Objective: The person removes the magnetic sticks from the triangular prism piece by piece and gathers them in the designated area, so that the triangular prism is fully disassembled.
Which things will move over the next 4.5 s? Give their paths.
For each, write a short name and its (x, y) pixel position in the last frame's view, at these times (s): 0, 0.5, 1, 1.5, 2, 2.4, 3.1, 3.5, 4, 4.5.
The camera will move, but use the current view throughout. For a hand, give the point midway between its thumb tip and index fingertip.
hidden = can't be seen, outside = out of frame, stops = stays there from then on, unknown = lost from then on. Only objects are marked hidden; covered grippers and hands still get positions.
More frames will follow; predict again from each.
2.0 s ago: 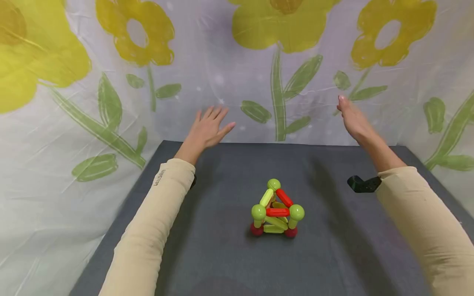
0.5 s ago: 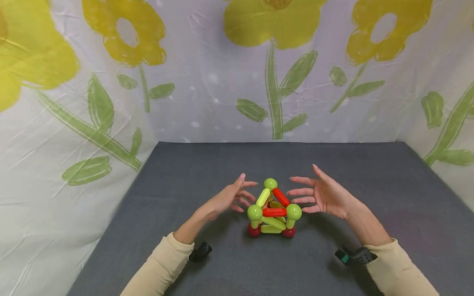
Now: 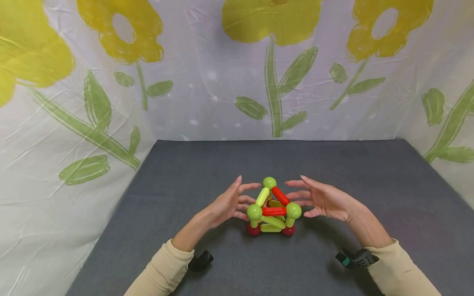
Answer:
magnetic stick-and-ball triangular prism: (272, 210) (270, 205) (262, 189) stops
green magnetic ball: (293, 210) (290, 208) (281, 188) stops
short red magnetic stick: (281, 196) (280, 193) (270, 177) stops
short light green magnetic stick: (290, 222) (287, 219) (279, 200) stops
left hand: (245, 181) (243, 179) (237, 171) (238, 176) (244, 186) stops
right hand: (288, 180) (282, 179) (273, 166) (273, 173) (273, 182) (270, 186) (269, 189) (270, 188) (271, 186) (272, 184)

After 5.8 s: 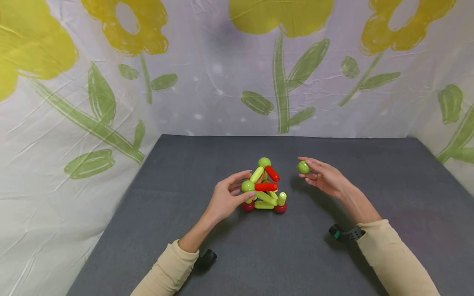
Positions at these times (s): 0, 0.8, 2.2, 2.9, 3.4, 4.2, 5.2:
green magnetic ball: (304, 167) (308, 158) (307, 152) stops
right hand: (294, 160) (300, 155) (299, 148) (307, 144) (311, 142) (285, 154) (268, 166)

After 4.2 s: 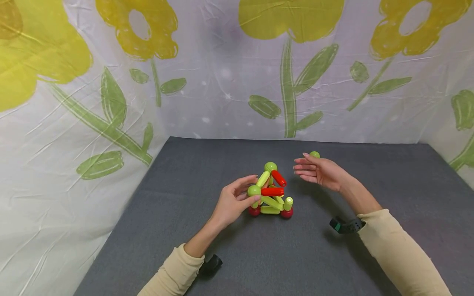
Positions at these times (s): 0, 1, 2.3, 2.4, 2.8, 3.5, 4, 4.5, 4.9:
short red magnetic stick: (278, 178) (278, 178) (281, 179) (282, 179) (284, 180) (303, 178) (319, 168) (323, 167) (325, 166)
right hand: (292, 158) (274, 170) (269, 172) (269, 173) (270, 174) (298, 171) (315, 163) (321, 162) (324, 162)

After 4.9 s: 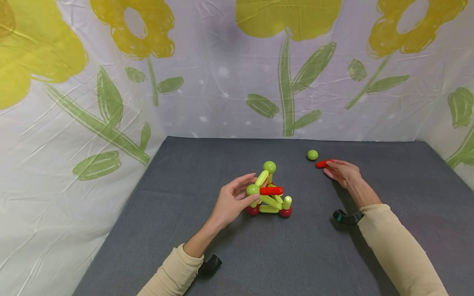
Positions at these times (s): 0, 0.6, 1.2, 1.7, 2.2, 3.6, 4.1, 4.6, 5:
right hand: (322, 161) (323, 163) (324, 162) (327, 156) (314, 160) (285, 189) (283, 200) stops

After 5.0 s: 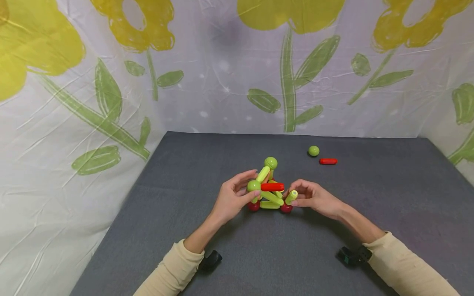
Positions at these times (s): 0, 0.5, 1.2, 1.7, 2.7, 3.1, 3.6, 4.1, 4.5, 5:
short light green magnetic stick: (291, 197) (290, 194) (290, 193) (290, 190) (316, 172) (326, 168) (329, 167) stops
right hand: (284, 197) (283, 192) (281, 193) (281, 189) (311, 167) (322, 163) (326, 164) stops

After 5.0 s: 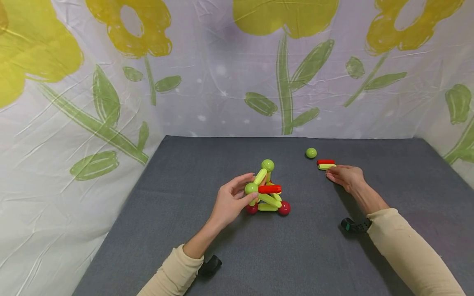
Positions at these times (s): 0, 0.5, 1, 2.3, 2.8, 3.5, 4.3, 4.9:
long yellow magnetic stick: (273, 185) (273, 185) (273, 185) (274, 186) (279, 187) (285, 178) (285, 174) (295, 175)
right hand: (326, 166) (324, 160) (300, 166) (268, 185) (269, 187) (277, 174) (272, 173) (286, 167)

